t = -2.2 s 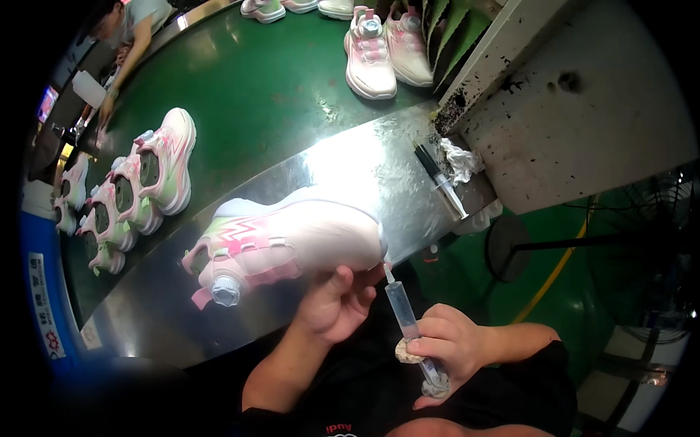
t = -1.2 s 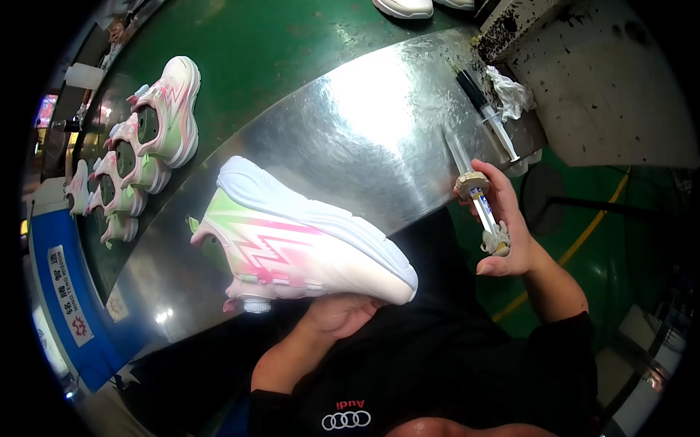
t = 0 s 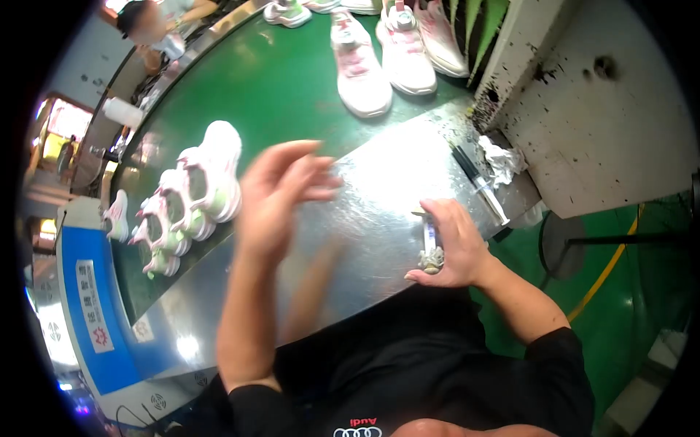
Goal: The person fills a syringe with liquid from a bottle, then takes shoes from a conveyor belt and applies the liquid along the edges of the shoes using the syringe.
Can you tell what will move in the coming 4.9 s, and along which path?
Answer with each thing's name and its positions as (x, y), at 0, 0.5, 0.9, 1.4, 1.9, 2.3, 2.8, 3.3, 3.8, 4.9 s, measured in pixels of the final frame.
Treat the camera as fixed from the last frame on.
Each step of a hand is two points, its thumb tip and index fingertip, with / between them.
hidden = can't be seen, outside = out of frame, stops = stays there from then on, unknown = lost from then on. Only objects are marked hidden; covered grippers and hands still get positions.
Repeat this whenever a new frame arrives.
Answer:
clear syringe with padded grips: (429, 227) (421, 223) (426, 242) (422, 228) (425, 219) (430, 221) (428, 220) (429, 218) (421, 225) (429, 210)
pink and white sneaker: (215, 172) (215, 172) (215, 172) (215, 172) (215, 172) (215, 172) (215, 172) (215, 172) (215, 172) (248, 238)

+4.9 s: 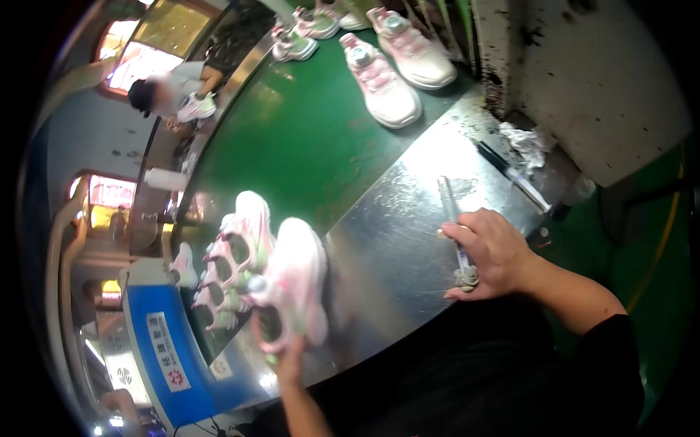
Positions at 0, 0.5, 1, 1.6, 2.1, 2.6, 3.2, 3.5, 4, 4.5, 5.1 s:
clear syringe with padded grips: (456, 232) (485, 249) (423, 302) (275, 368) (287, 359) (267, 362) (341, 327) (356, 322) (391, 334) (421, 334) (429, 324)
pink and white sneaker: (293, 286) (340, 300) (301, 333) (277, 357) (283, 355) (285, 353) (288, 330) (280, 322) (298, 312) (319, 309) (325, 317)
left hand: (299, 333)/(260, 311) (282, 277)/(291, 279) (279, 319)/(263, 290) (285, 359)/(256, 316) (294, 357)/(262, 318) (287, 353)/(259, 312) (257, 332)/(269, 289) (243, 320)/(267, 277) (246, 306)/(264, 266) (251, 295)/(266, 263) (256, 298)/(275, 273)
right hand: (455, 290)/(447, 227) (485, 320)/(484, 220) (503, 399)/(422, 263) outside/(247, 357) outside/(257, 350) (270, 429)/(249, 350) (434, 375)/(335, 311) (437, 360)/(355, 305) (477, 374)/(389, 321) (510, 369)/(414, 326) (513, 358)/(425, 318)

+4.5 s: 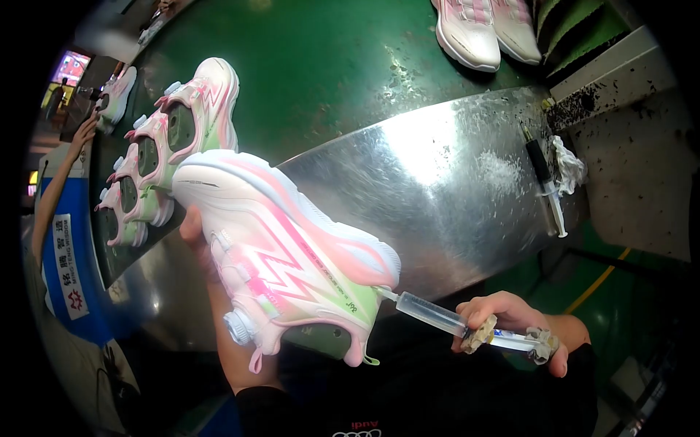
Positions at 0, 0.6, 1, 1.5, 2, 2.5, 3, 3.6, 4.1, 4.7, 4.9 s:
clear syringe with padded grips: (468, 329) (470, 315) (446, 302) (427, 323) (441, 393) (532, 420) (532, 410) (489, 396) (479, 391) (537, 329) (521, 255)
pink and white sneaker: (287, 253) (283, 263) (284, 273) (305, 308) (309, 311) (345, 300) (355, 296) (346, 266) (343, 258) (345, 272) (320, 317)
left hand: (182, 209)/(218, 160) (186, 214)/(223, 179) (208, 292)/(221, 263) (288, 378)/(281, 338) (347, 386)/(359, 332) (417, 351)/(432, 292) (432, 331)/(438, 259) (422, 320)/(448, 272) (410, 323)/(445, 281) (387, 350)/(412, 313) (349, 397)/(359, 328)
right hand: (568, 376)/(466, 318) (554, 364)/(466, 305) (511, 368)/(434, 295) (481, 400)/(418, 314) outside/(433, 376) outside/(530, 424) outside/(532, 423) outside/(487, 416) (455, 433)/(477, 410) (482, 392)/(543, 351) (481, 312)/(529, 247)

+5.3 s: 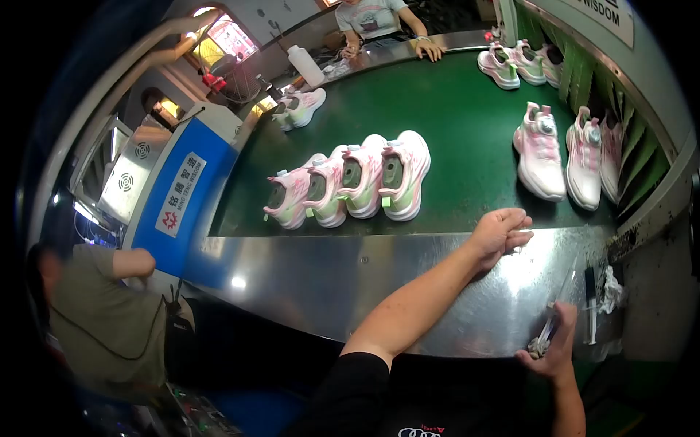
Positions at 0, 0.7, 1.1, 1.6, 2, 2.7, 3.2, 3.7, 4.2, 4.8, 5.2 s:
clear syringe with padded grips: (556, 317) (554, 322) (553, 326) (566, 336) (562, 335) (480, 324) (464, 322) (478, 329) (498, 332) (506, 350) (511, 370)
pink and white sneaker: (404, 175) (407, 174) (394, 254) (445, 250) (447, 268) (417, 307) (411, 311) (411, 307) (421, 293) (436, 282) (438, 287)
left hand: (519, 218)/(523, 219) (420, 190)/(391, 159) (410, 299)/(383, 249) (409, 206)/(416, 221) (420, 218)/(429, 203) (407, 304)/(415, 252) (410, 312)/(414, 261) (404, 306)/(411, 253) (397, 279)/(411, 239) (398, 241)/(436, 229) (395, 238)/(425, 227)
right hand: (517, 352)/(558, 304) (524, 352)/(568, 302) (528, 348)/(570, 296) (547, 366)/(580, 307) (539, 380)/(573, 316) (583, 388)/(484, 304) (563, 387)/(467, 300) (576, 404)/(477, 312) (566, 403)/(501, 317) (555, 408)/(506, 340) (553, 428)/(512, 361)

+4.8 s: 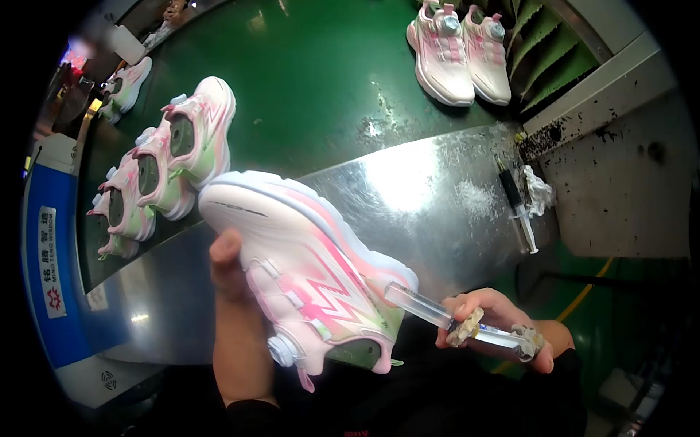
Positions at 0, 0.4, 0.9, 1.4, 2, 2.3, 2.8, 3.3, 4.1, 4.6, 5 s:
clear syringe with padded grips: (457, 323) (472, 340) (475, 335) (475, 322) (448, 313) (445, 324) (448, 356) (521, 400) (529, 392) (491, 390) (521, 382)
pink and white sneaker: (310, 273) (317, 267) (319, 269) (322, 270) (299, 292) (332, 309) (345, 310) (369, 314) (391, 302) (390, 281) (384, 294)
right hand: (554, 370)/(450, 308) (556, 383)/(469, 330) (551, 382)/(474, 328) (542, 366)/(472, 316) (498, 371)/(439, 308) (490, 386)/(438, 320) (496, 416)/(436, 346) outside/(515, 397) outside/(536, 402) outside/(490, 402) outside/(523, 396)

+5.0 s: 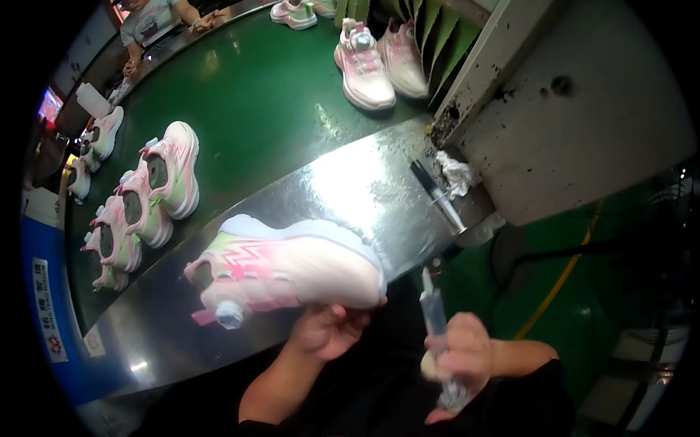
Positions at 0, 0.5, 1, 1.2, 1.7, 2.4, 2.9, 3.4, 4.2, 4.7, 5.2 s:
clear syringe with padded grips: (439, 344) (428, 256) (421, 249) (402, 229) (390, 225) (395, 231) (413, 238) (408, 255) (262, 287) (262, 300) (296, 289)
pink and white sneaker: (287, 268) (290, 304) (254, 304) (251, 281) (328, 75) stops
pink and white sneaker: (173, 170) (173, 170) (173, 170) (173, 170) (173, 170) (173, 181) (247, 259) (256, 259) (241, 300) (239, 305) (244, 293)
left hand: (334, 308)/(350, 273) (338, 343)/(352, 305) (274, 379)/(296, 345) (244, 359)/(253, 314) (221, 180)/(219, 177) (182, 209)/(145, 183) (192, 281)/(186, 249) (199, 226)/(196, 192) (220, 304)/(189, 246) (216, 306)/(187, 249) (200, 286)/(187, 230)
right hand: (427, 411)/(433, 355) (425, 325)/(427, 236) (413, 319)/(419, 232) (388, 292)/(400, 217) (378, 283)/(385, 214) (377, 286)/(392, 216) (397, 296)/(407, 216) (427, 330)/(400, 229) (465, 315)/(230, 266) (448, 354)/(238, 277) (454, 335)/(280, 270)

